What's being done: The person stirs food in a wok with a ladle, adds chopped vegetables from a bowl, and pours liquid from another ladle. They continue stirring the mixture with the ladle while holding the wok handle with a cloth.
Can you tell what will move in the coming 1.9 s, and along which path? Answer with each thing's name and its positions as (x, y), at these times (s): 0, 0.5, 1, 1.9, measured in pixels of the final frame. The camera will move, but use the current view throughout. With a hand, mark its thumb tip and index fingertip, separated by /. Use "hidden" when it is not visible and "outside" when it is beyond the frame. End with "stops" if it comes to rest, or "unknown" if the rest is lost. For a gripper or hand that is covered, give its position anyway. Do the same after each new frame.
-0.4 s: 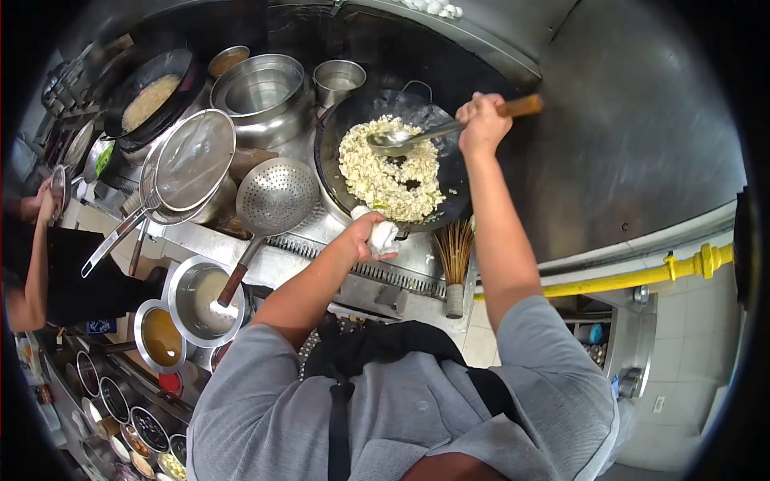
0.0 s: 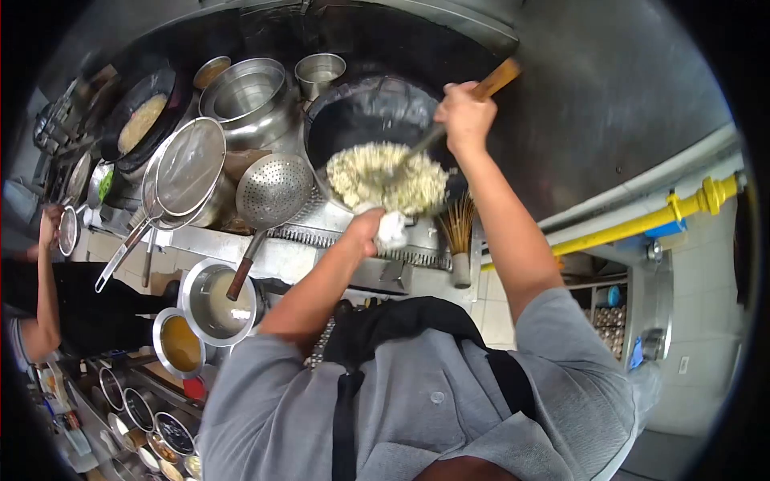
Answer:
metal ladle with wooden handle: (431, 137) (449, 209) (462, 217) (446, 183)
white cloth: (390, 230) (387, 240) (384, 228) (364, 241)
left hand: (391, 210)/(401, 214) (384, 216)/(396, 219) (384, 210)/(396, 213) (375, 244)/(385, 248)
right hand: (448, 83)/(455, 90) (475, 248)/(464, 237) (487, 254)/(482, 222) (472, 221)/(469, 195)

